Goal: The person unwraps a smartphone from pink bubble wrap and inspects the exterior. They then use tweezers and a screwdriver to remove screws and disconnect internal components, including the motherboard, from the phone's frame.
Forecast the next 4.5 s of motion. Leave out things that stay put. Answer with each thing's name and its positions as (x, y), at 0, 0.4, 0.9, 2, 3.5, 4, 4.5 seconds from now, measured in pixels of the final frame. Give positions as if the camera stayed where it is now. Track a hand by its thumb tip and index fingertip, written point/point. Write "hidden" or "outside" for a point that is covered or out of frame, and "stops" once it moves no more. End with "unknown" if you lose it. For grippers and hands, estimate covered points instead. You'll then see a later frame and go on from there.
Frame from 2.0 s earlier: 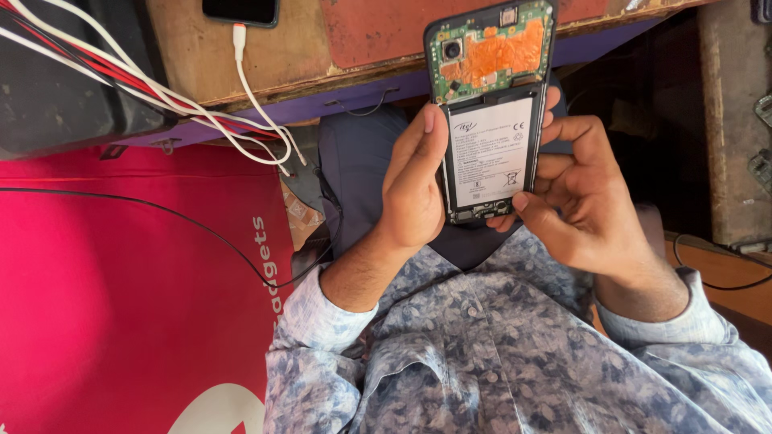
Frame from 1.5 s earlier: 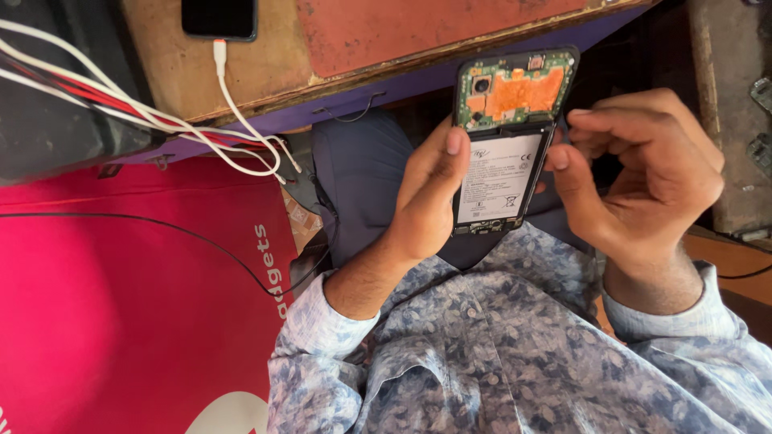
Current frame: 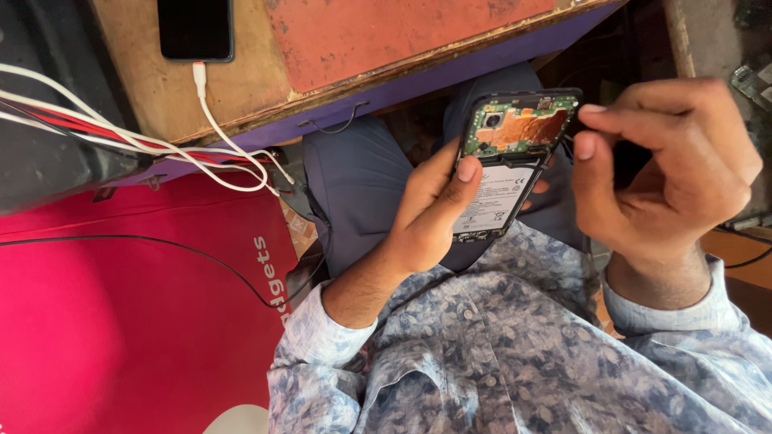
opened smartphone with exposed battery and motherboard: (507, 163) (501, 165) (496, 167) (492, 152) (485, 163) (477, 163) (478, 162)
left hand: (468, 163)/(511, 137) (459, 147)/(511, 134) (451, 140)/(512, 131) (415, 142)/(502, 125) (450, 133)/(500, 113) (470, 138)/(494, 108) (477, 143)/(497, 107)
right hand: (585, 128)/(597, 112) (667, 119)/(658, 108) (654, 123)/(643, 119) (597, 125)/(594, 120) (542, 145)/(535, 118) unknown

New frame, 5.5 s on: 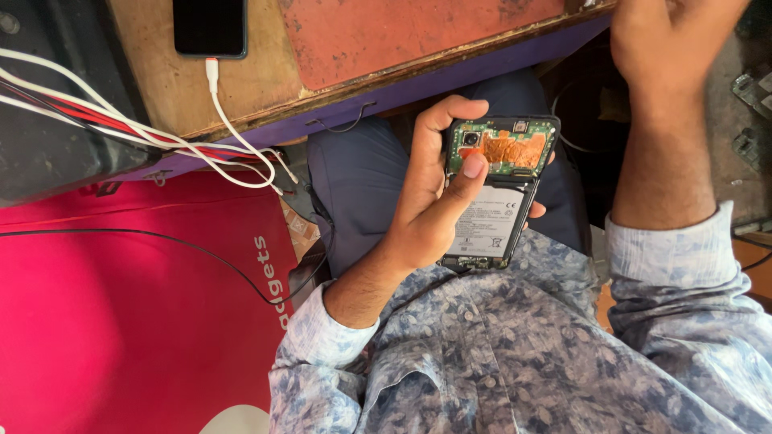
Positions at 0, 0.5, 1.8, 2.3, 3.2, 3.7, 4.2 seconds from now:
opened smartphone with exposed battery and motherboard: (497, 190) (482, 200) (475, 208) (478, 212) (476, 200) (489, 238) (487, 240)
dark metal tweezers: hidden (632, 189) (532, 212) (548, 213) (573, 250) (604, 202) (594, 197)
left hand: (476, 160)/(477, 117) (476, 160)/(477, 125) (469, 159)/(469, 144) (464, 154)/(470, 145) (482, 200)/(479, 156) (498, 196)/(509, 154) (495, 194)/(503, 154)
right hand: outside (555, 163)/(589, 148) (493, 196)/(511, 194) (509, 197)/(540, 187) (496, 195)/(510, 172) (525, 167)/(529, 154) (522, 176)/(519, 150)

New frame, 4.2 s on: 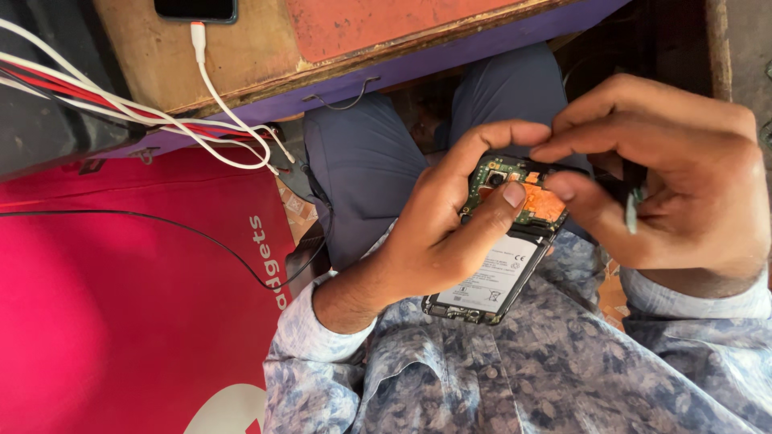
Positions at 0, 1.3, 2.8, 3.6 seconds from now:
opened smartphone with exposed battery and motherboard: (507, 239) (528, 194) (516, 151) (499, 223)
dark metal tweezers: (632, 199) (626, 258) (633, 307) (683, 171)
left hand: (521, 190)/(532, 145) (521, 202)/(525, 159) (502, 161)/(508, 116) (518, 171)/(521, 171)
right hand: (551, 171)/(550, 141) (542, 201)/(572, 178) (560, 245)/(579, 223) (565, 168)/(572, 169)

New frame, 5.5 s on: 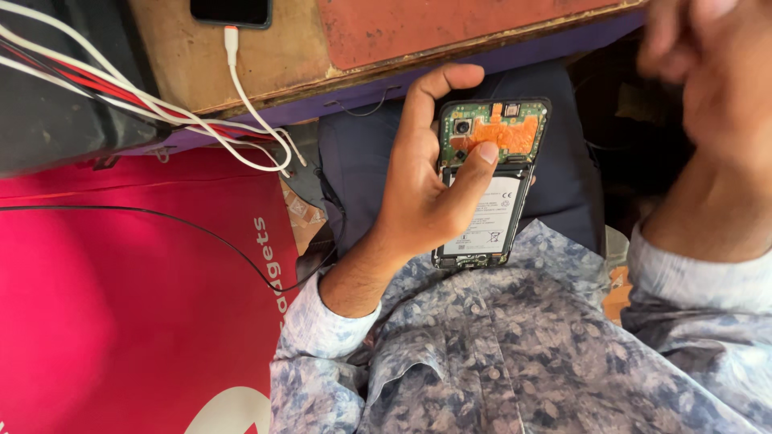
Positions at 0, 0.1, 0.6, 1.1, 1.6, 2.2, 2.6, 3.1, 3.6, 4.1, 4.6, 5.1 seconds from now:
opened smartphone with exposed battery and motherboard: (489, 183) (487, 188) (522, 189) (512, 184) (496, 185) (498, 186) (505, 191) (496, 186) (492, 182) (490, 182) (494, 183) (503, 189)
dark metal tweezers: hidden (654, 54) (659, 95) (689, 107) (695, 125) (687, 140) (681, 110) (684, 152) (672, 145) (674, 165) (675, 148) (684, 174)
left hand: (493, 151)/(472, 90) (496, 161)/(474, 96) (522, 179)/(523, 120) (521, 169)/(516, 115) (520, 174)/(519, 138) (522, 175)/(516, 140) (528, 177)/(534, 137) (516, 174)/(517, 141) (515, 170)/(511, 137) (514, 173)/(505, 140) (518, 171)/(514, 135) (528, 184)/(511, 152)
right hand: (641, 39)/(651, 8) (603, 104)/(607, 74) (594, 113)/(593, 108) (678, 102)/(652, 88) (675, 131)/(688, 106) (642, 137)/(658, 108) (643, 127)/(682, 92) (655, 147)/(656, 123) (641, 141)/(654, 119) (633, 158)/(660, 136) (642, 153)/(648, 122) (636, 181)/(633, 162)

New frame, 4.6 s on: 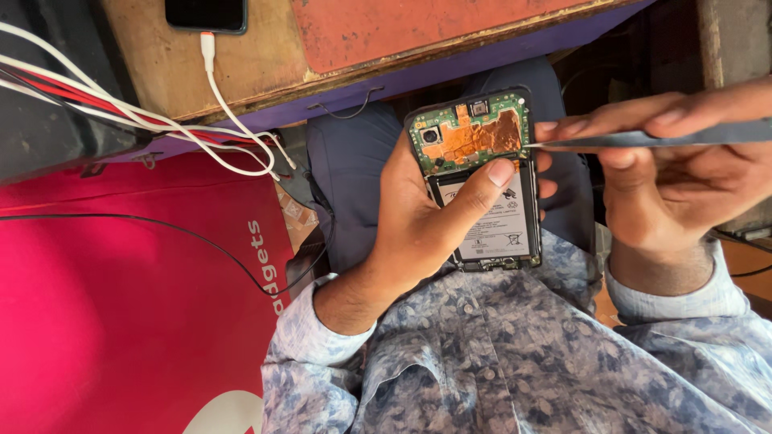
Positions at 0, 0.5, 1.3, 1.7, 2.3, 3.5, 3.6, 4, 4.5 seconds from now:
opened smartphone with exposed battery and motherboard: (479, 178) (488, 184) (488, 182) (488, 186) (484, 173) (479, 163) (478, 160) (480, 158) (461, 153)
dark metal tweezers: (657, 139) (668, 165) (667, 165) (664, 144) (668, 134) (647, 132) (647, 137) (642, 139) (705, 45)
left hand: (502, 166)/(498, 130) (513, 179)/(495, 146) (514, 176)/(486, 141) (513, 176)/(488, 141) (511, 166)/(484, 128) (506, 155)/(479, 111) (502, 152)/(474, 106) (503, 150)/(467, 100) (456, 149)/(439, 89)
right hand: (625, 145)/(631, 113) (620, 174)/(617, 154) (633, 168)/(647, 143) (628, 141)/(656, 113) (673, 145)/(703, 106) (628, 143)/(672, 119) (621, 142)/(664, 119) (613, 147)/(660, 120) (629, 63)/(666, 41)

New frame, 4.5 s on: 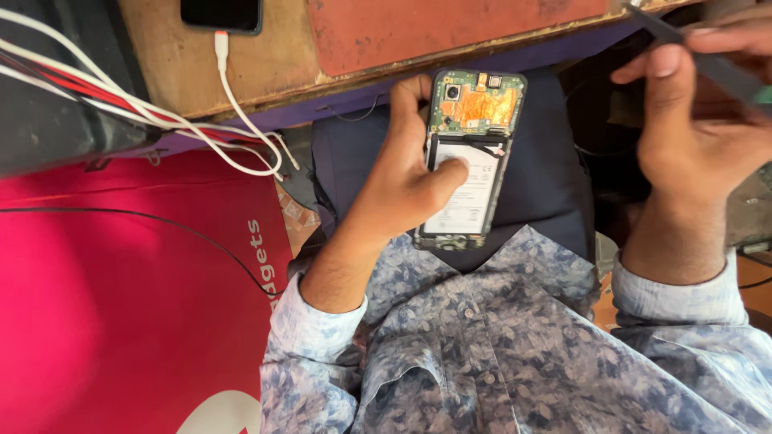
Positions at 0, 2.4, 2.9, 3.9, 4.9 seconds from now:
opened smartphone with exposed battery and motherboard: (468, 159) (487, 160) (500, 161) (494, 40) outside
dark metal tweezers: (706, 60) outside outside outside hidden
left hand: (463, 156)/(448, 98) (475, 157)/(480, 99) (485, 165)/(494, 96) (479, 111)/outside (466, 41)/outside

